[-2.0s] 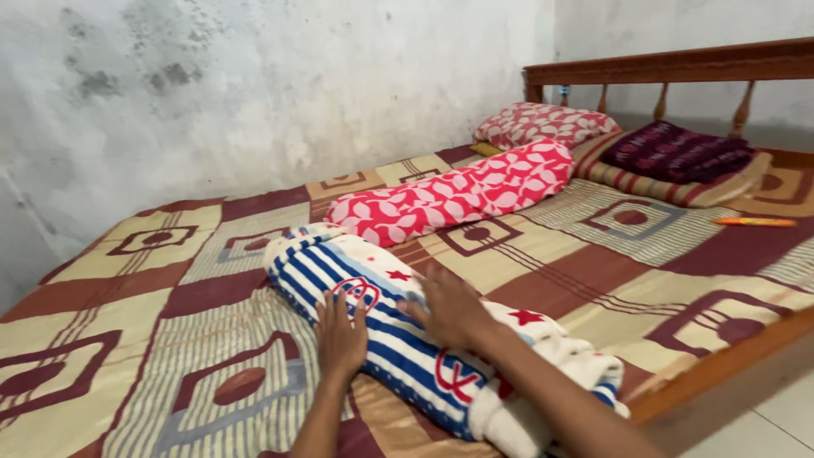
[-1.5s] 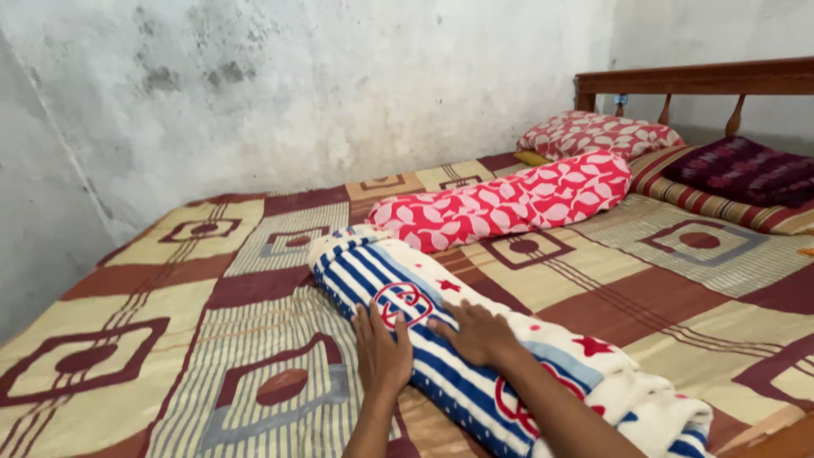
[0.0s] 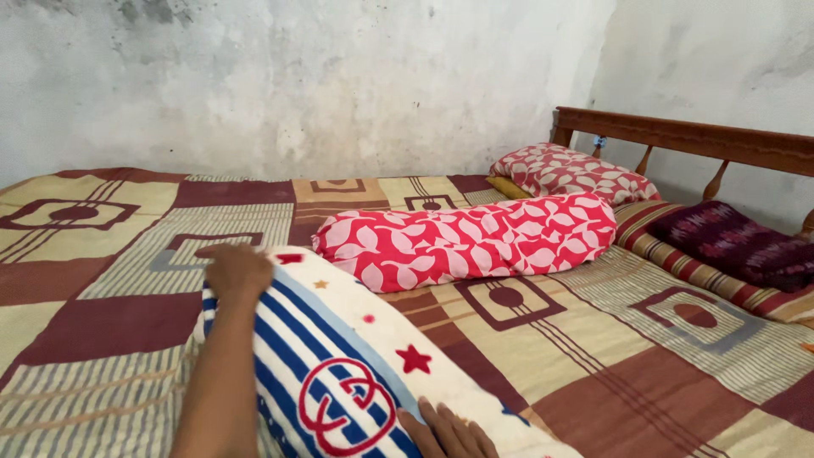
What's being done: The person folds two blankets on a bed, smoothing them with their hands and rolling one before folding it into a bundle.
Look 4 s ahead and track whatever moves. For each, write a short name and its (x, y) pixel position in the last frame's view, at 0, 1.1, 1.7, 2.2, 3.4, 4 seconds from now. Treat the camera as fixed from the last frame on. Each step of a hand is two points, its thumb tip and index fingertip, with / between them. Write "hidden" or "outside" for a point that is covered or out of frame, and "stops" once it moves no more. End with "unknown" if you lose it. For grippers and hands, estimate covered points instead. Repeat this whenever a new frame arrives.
blue-striped cream blanket with stars and dots: (407, 401) (430, 444) stops
left hand: (264, 249)/(238, 246) (407, 379)/(405, 346) (377, 368)/(360, 334) (400, 395)/(391, 374) outside/(427, 448) outside/(317, 435)
right hand: (405, 448)/(409, 409) outside/(419, 409) outside/(437, 409) outside/(463, 425) outside outside/(505, 438)

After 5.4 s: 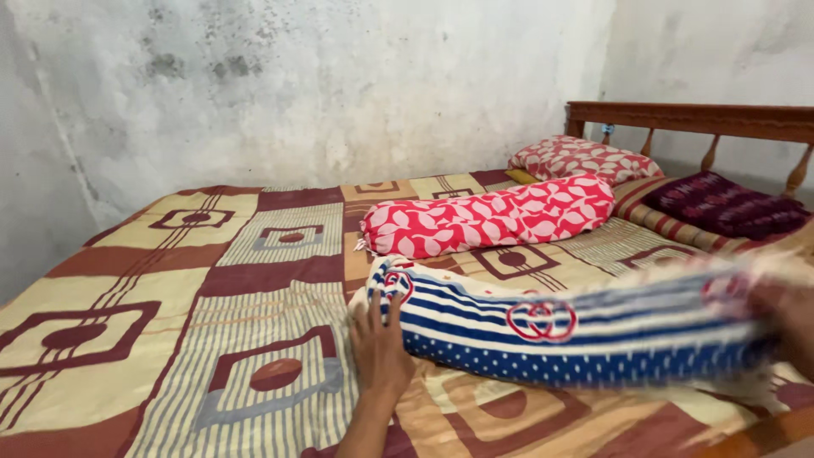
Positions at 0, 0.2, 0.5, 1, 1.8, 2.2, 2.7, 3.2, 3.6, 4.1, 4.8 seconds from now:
blue-striped cream blanket with stars and dots: (566, 324) (573, 329) (573, 328) (566, 333) stops
left hand: (407, 358)/(399, 292) (398, 328)/(382, 293) (380, 315)/(373, 313) (341, 320)/(332, 319) (415, 258)/(379, 239) (409, 263)/(401, 254) (492, 307)/(444, 295) (483, 306)/(447, 290) (470, 305)/(447, 290) (478, 310)/(445, 287) (449, 297)/(427, 262)

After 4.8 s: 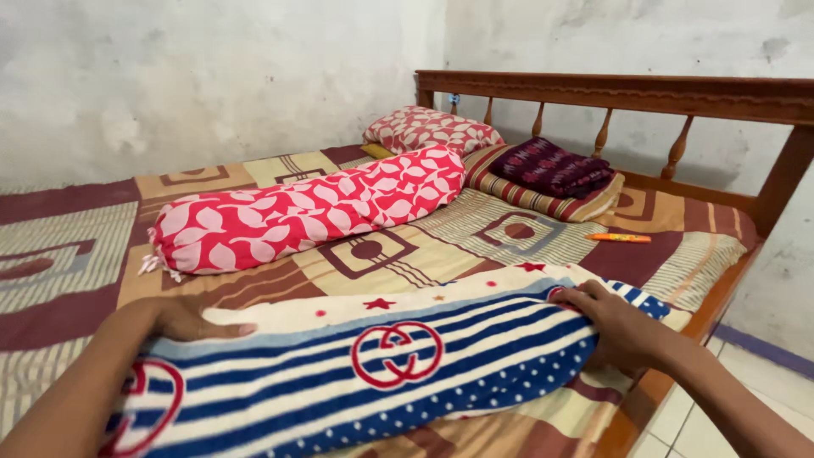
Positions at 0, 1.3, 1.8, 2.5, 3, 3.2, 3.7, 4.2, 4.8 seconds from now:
blue-striped cream blanket with stars and dots: (394, 359) (379, 316) (385, 325) stops
left hand: (249, 333)/(223, 283) (317, 270)/(298, 258) (232, 305)/(184, 293) (371, 267)/(348, 265) (360, 279)/(332, 279) (344, 279)/(314, 280) (405, 259)/(383, 250) (389, 276)/(363, 268) (264, 282)/(212, 285)
right hand: (581, 379)/(543, 297) (416, 278)/(415, 267) (471, 262)/(469, 247) (384, 268)/(388, 256) (445, 252)/(452, 248) (459, 246)/(469, 246) (424, 237)/(426, 226) (406, 276)/(406, 268) (410, 273)/(416, 269)

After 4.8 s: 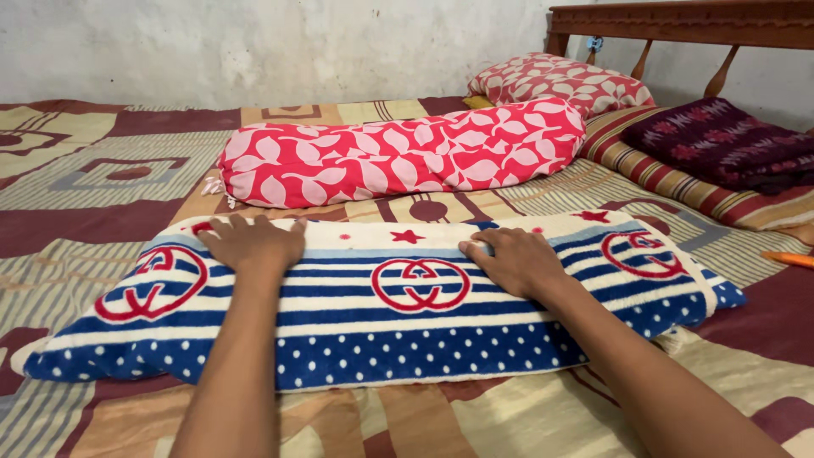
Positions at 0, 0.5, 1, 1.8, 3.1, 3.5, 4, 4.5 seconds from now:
left hand: (301, 221)/(255, 214) (311, 201)/(279, 194) (365, 230)/(333, 221) (287, 221)/(239, 221) (427, 240)/(408, 236) (578, 315)/(550, 254) (558, 322)/(547, 251) (563, 322)/(549, 252)
right hand: (463, 246)/(477, 243) (441, 223)/(457, 204) (396, 277)/(401, 246) (472, 241)/(492, 234) (610, 228)/(636, 231) (607, 224)/(629, 232) (581, 198)/(597, 170) (542, 234)/(542, 232)

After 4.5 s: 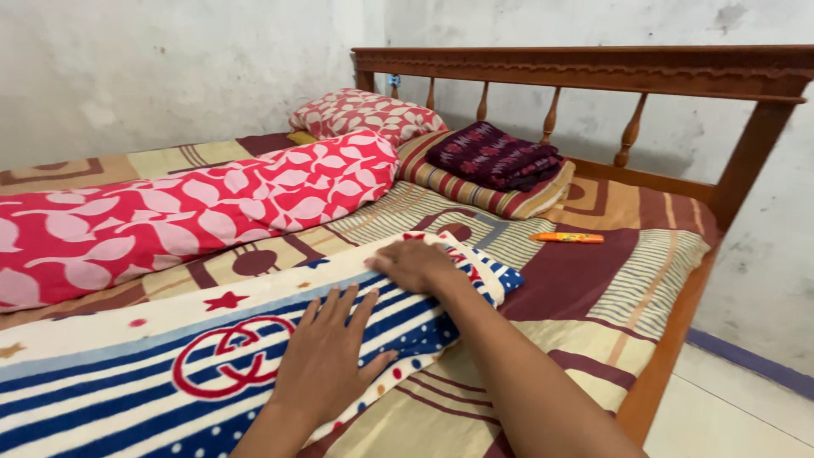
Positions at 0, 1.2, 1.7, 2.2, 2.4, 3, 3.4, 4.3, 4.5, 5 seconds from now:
blue-striped cream blanket with stars and dots: (242, 371) (242, 371) (242, 371) (218, 390) (232, 381) (237, 373) (237, 364) (222, 359) (211, 360) (217, 371)
left hand: (394, 354)/(371, 287) (400, 355)/(376, 290) (394, 363)/(367, 296) (375, 370)/(328, 297) (329, 414)/(271, 308) (313, 370)/(254, 318) (369, 389)/(286, 299) (336, 293)/(316, 264) (319, 282)/(311, 259) outside/(130, 375)
right hand: (369, 266)/(373, 261) (426, 244)/(443, 236) (427, 250)/(464, 249) (414, 246)/(452, 244) (411, 239)/(453, 232) (425, 240)/(421, 259) (388, 165)/(393, 162) (367, 188)/(378, 187) (366, 341)/(374, 340) (444, 304)/(454, 244)

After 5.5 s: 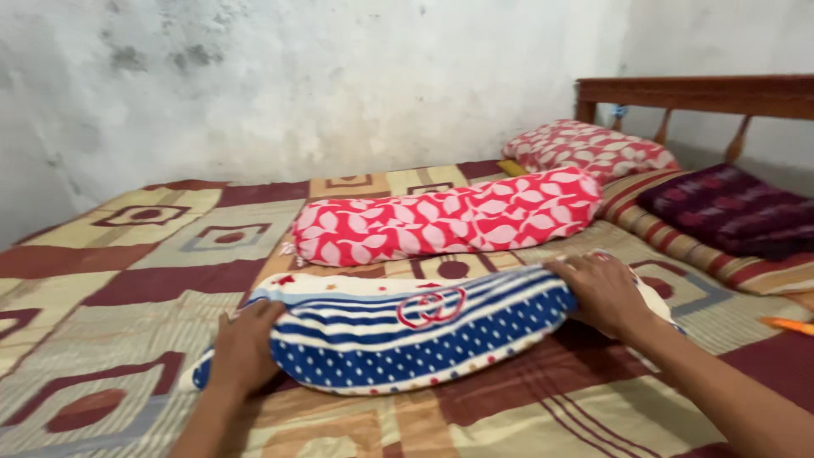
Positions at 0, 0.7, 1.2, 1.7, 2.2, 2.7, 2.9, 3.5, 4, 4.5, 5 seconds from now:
blue-striped cream blanket with stars and dots: (426, 331) (444, 362) (454, 340) (451, 354) (454, 350) (458, 351) (464, 350) (453, 354) (453, 354) (450, 350) (432, 354)
left hand: (292, 350)/(286, 302) (251, 325)/(255, 320) (358, 290)/(341, 262) (370, 335)/(333, 300) (288, 315)/(286, 286) (250, 327)/(257, 315) (230, 342)/(245, 328) (352, 333)/(326, 305) (343, 334)/(322, 305) (429, 293)/(400, 261) (482, 338)/(458, 304)
right hand: (569, 297)/(549, 263) (620, 300)/(605, 288) (508, 282)/(496, 240) (498, 318)/(511, 291) (541, 277)/(571, 252) (401, 336)/(406, 305) (402, 337)/(409, 304) (413, 331)/(426, 299) (523, 298)/(540, 279) (634, 286)/(689, 304) (680, 298)/(708, 304)

